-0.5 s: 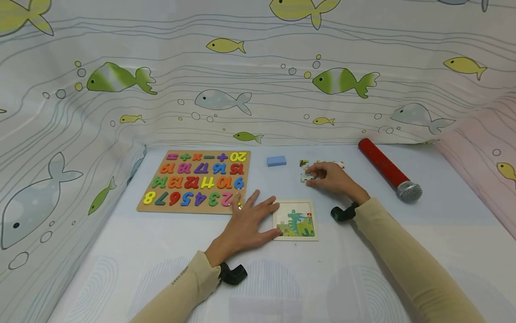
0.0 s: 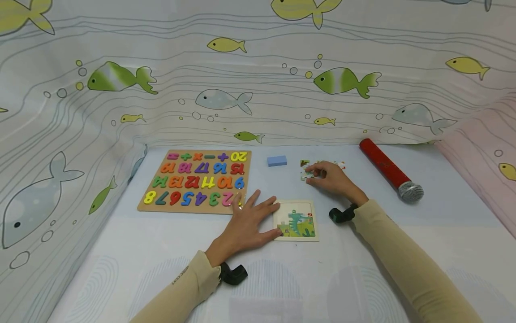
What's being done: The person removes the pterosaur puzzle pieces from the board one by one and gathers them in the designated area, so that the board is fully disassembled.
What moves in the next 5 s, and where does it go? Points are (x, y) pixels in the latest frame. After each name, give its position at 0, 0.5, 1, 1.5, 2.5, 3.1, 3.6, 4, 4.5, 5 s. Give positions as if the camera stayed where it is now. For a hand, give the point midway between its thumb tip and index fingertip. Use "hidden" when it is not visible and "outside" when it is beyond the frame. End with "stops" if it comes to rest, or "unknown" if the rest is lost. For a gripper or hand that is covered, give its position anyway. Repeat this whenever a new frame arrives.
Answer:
right hand: (302, 177) (303, 176) (302, 187) (290, 216) (289, 221) (290, 221) (289, 220) (289, 220) (290, 219) (291, 216)

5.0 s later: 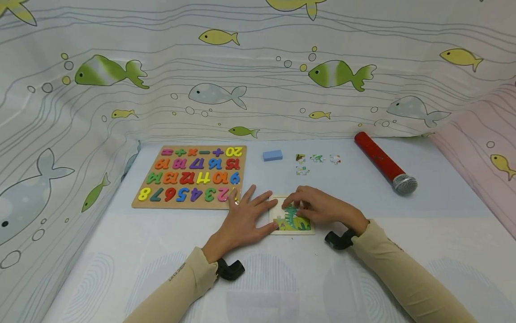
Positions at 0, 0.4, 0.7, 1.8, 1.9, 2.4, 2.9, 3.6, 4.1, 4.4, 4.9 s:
teal cross-shaped jigsaw piece: (290, 214) (291, 214) (290, 214) (289, 215) (290, 215) (291, 214) (308, 192) (321, 176) (318, 173) stops
right hand: (287, 211) (286, 211) (286, 212) (281, 221) (282, 221) (283, 219) (301, 193) (315, 177) stops

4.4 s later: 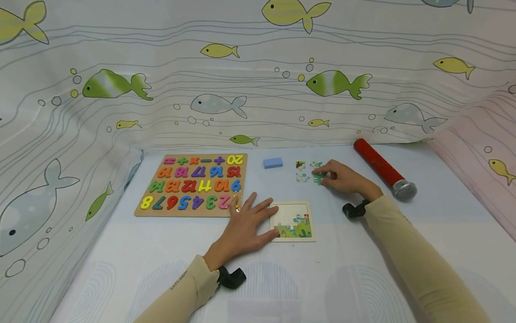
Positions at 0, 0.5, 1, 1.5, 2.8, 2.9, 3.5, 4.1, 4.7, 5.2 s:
blue-green jigsaw piece with red spot: (303, 219) (303, 219) (303, 219) (303, 219) (303, 219) (303, 219) (302, 219) (301, 218) (301, 218) (306, 207)
right hand: (314, 178) (312, 180) (314, 176) (312, 189) (295, 223) (295, 224) (296, 224) (295, 223) (294, 222) (302, 207)

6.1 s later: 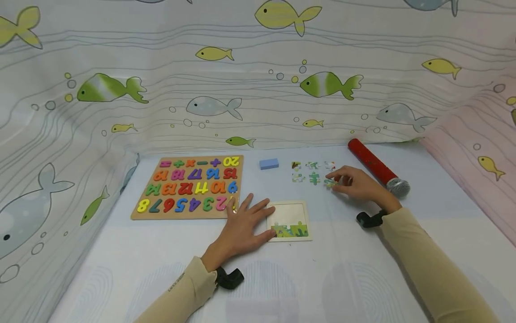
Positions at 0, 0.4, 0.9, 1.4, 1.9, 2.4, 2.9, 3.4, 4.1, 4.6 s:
right hand: (327, 185) (327, 182) (326, 180) (326, 178) (327, 176) (325, 176) (303, 193) (281, 220) (273, 232) (276, 230)

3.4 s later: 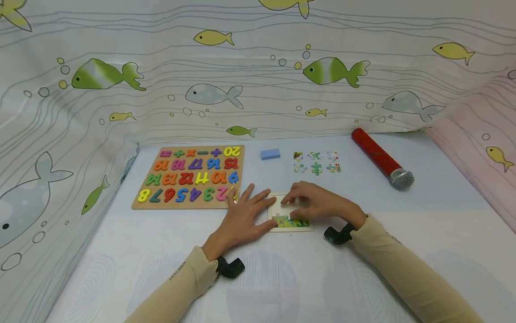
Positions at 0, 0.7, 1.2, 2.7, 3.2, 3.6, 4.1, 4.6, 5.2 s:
green jigsaw piece with dark corner: (278, 222) (278, 222) (278, 222) (278, 221) (278, 222) (280, 218) (290, 200) (298, 191) (301, 186)
right hand: (282, 212) (274, 224) (277, 222) (276, 219) (274, 217) (275, 212) (288, 193) (296, 184) (298, 181)

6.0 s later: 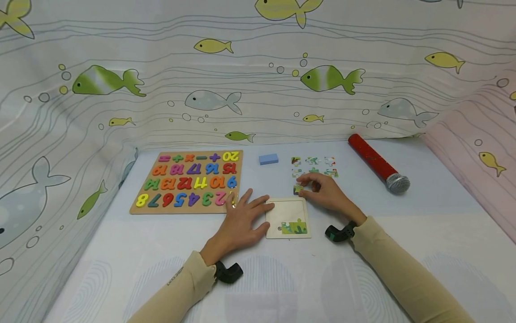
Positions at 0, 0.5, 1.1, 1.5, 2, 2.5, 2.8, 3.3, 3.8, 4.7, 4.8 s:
right hand: (294, 188) (294, 190) (294, 190) (294, 189) (294, 186) (285, 217) (282, 231) (286, 228) stops

